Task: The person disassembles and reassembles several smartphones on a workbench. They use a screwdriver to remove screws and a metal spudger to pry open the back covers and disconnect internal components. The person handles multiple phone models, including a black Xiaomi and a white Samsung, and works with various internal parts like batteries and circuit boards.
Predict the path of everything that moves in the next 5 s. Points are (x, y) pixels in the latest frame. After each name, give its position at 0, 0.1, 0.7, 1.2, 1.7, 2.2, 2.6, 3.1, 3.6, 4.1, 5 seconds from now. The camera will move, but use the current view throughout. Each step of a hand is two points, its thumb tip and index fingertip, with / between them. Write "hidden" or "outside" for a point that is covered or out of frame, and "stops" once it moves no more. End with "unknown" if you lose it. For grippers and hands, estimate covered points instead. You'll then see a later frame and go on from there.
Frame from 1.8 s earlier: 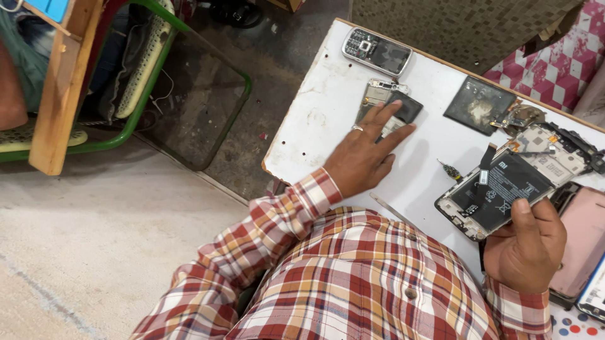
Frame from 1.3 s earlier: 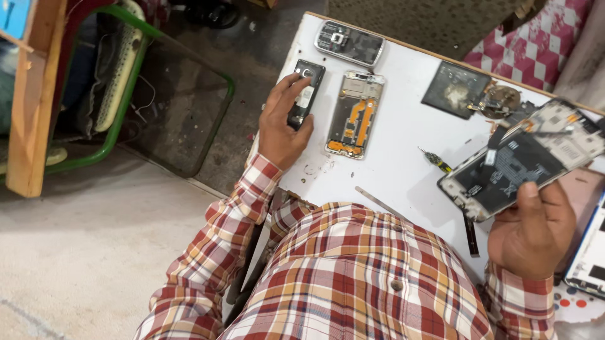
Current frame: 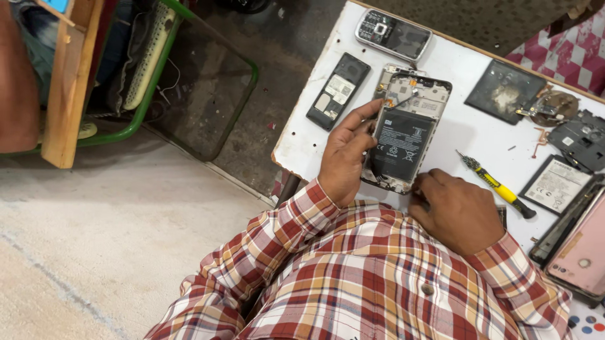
opened black Xiaomi smartphone with battery: (405, 132) (407, 130) (419, 149) (421, 161) (418, 130) (418, 136) (429, 145) (407, 207) (428, 199) (438, 184) (416, 188)
flat metal spudger: hidden hidden (481, 197) (538, 199) (473, 214) (485, 198) (512, 198) (504, 208) (518, 186) (534, 162) (548, 235)
left hand: (373, 140)/(385, 101) (374, 144)/(384, 100) (401, 155)/(402, 120) (406, 157)/(408, 131) (397, 128)/(403, 104) (391, 124)/(399, 113) (402, 142)/(389, 108) (431, 216)/(433, 181) (463, 205)/(456, 176) (461, 168)/(440, 166) (421, 158)/(442, 170)
right hand: (411, 200)/(421, 193) (418, 195)/(426, 188) (484, 187)/(491, 166) (539, 192)/(542, 195) (434, 206)/(444, 177) (445, 195)/(461, 200) (475, 187)/(493, 175) (458, 210)/(462, 190) (478, 194)/(487, 185) (537, 175)/(524, 138) (517, 234)/(511, 217)

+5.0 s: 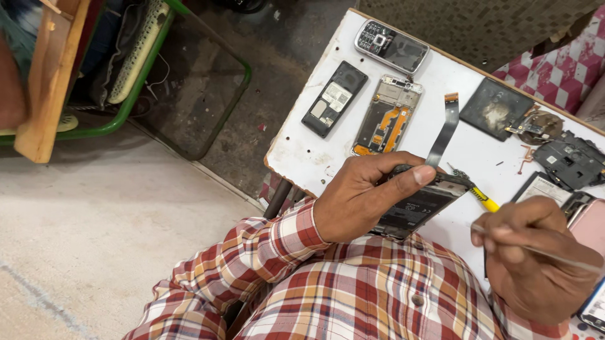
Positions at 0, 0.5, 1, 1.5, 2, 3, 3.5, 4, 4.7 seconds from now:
opened black Xiaomi smartphone with battery: (416, 200) (413, 199) (422, 203) (427, 214) (425, 209) (421, 218) (406, 197) (429, 188) (422, 199)
flat metal spudger: (539, 250) (510, 253) (539, 237) (526, 161) (512, 175) (514, 163) (525, 197) (525, 206) (528, 218)
left hand: (423, 170)/(442, 183) (422, 165)/(439, 177) (432, 175)/(445, 187) (443, 187)/(452, 198) (439, 180)/(450, 192) (435, 183)/(442, 195) (410, 148)/(420, 162) (426, 178)/(435, 158) (426, 203)/(441, 167)
right hand: (509, 248)/(504, 231) (469, 213)/(476, 202) (481, 216)/(481, 198) (482, 196)/(483, 189) (481, 191)/(497, 180) (478, 196)/(475, 188) (476, 186)/(490, 183) (486, 193)/(506, 191) (476, 199)/(490, 194)

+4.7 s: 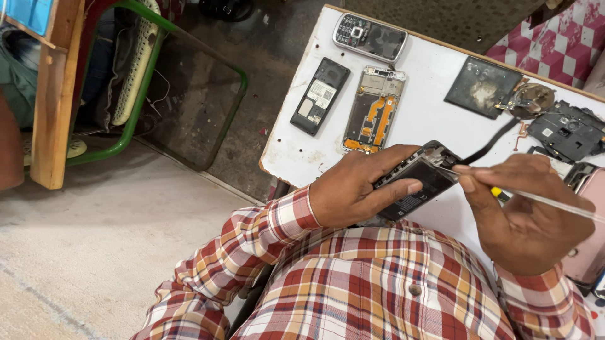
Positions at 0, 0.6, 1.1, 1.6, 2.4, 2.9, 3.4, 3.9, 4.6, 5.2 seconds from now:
opened black Xiaomi smartphone with battery: (412, 184) (422, 200) (418, 200) (424, 201) (428, 204) (428, 203) (430, 205) (438, 213) (438, 216) (426, 206)
flat metal spudger: (525, 194) (521, 149) (524, 230) (539, 234) (538, 175) (547, 191) (473, 278) (511, 277) (547, 191) (525, 232)
left hand: (416, 188)/(430, 150) (423, 209)/(440, 176) (424, 208)/(443, 173) (426, 216)/(443, 182) (432, 215)/(445, 182) (429, 217)/(444, 184) (427, 219)/(442, 187) (433, 232)/(449, 196) (436, 240)/(451, 201) (434, 219)/(447, 186)
right hand: (469, 179)/(483, 172) (473, 174)/(482, 168) (473, 208)/(493, 202) (479, 214)/(495, 208) (473, 187)/(482, 176) (480, 195)/(482, 190) (469, 290)/(473, 265) (469, 253)/(485, 240) (487, 211)/(490, 205) (476, 216)/(489, 212)

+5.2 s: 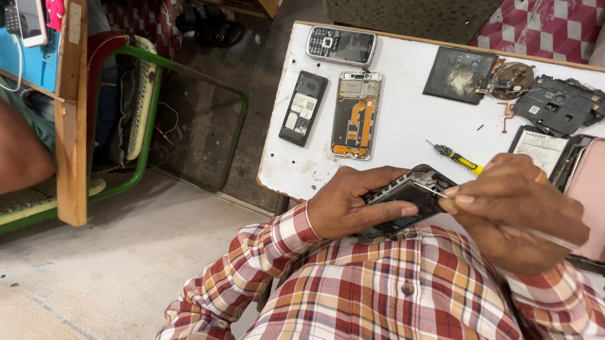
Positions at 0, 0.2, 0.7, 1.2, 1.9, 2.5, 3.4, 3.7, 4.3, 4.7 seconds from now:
opened black Xiaomi smartphone with battery: (403, 203) (410, 208) (399, 202) (410, 216) (415, 256) (403, 202) (414, 193) stops
flat metal spudger: (501, 217) (507, 177) (475, 241) (533, 250) (497, 241) (481, 239) (534, 199) (538, 205) (509, 153) (497, 135)
left hand: (410, 215)/(423, 180) (411, 223)/(423, 188) (408, 211)/(418, 177) (405, 243)/(421, 201) (405, 270)/(412, 245) (410, 203)/(423, 180) (417, 209)/(429, 166) (415, 203)/(430, 165) (417, 203)/(431, 165) (420, 208)/(430, 175)
right hand: (452, 207)/(462, 201) (458, 191)/(466, 185) (430, 212)/(434, 203) (494, 245)/(488, 230) (455, 245)/(461, 241) (450, 202)/(449, 199) (470, 187)/(483, 180) (472, 187)/(485, 182) (463, 174)/(465, 163) (466, 155)/(463, 157)

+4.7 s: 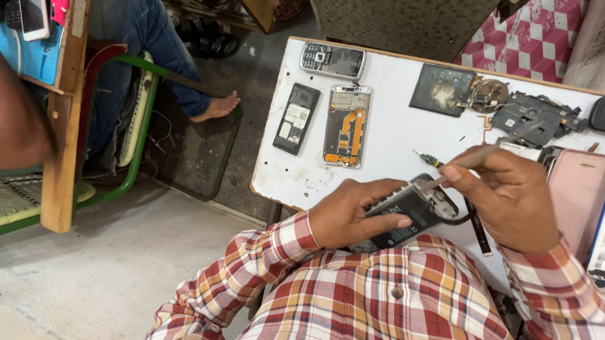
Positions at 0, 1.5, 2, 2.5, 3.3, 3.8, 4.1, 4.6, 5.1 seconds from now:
opened black Xiaomi smartphone with battery: (402, 215) (400, 225) (395, 217) (395, 208) (405, 238) (408, 217) (410, 216) (408, 212) (406, 213)
flat metal spudger: (477, 157) (506, 232) (481, 200) (436, 249) (518, 228) (526, 255) (498, 270) (486, 272) (490, 270)
left hand: (406, 226)/(416, 194) (401, 247)/(412, 208) (402, 235)/(408, 198) (400, 225)/(403, 185) (392, 257)/(409, 224) (408, 233)/(416, 200) (407, 233)/(416, 202) (407, 230)/(411, 202) (408, 231)/(408, 209)
right hand: (450, 175)/(447, 177) (461, 223)/(474, 213) (443, 201)/(449, 195) (422, 226)/(427, 218) (510, 226)/(500, 223) (498, 247)/(494, 233) (493, 281)/(468, 245) (494, 266)/(462, 237) (500, 269)/(471, 238)

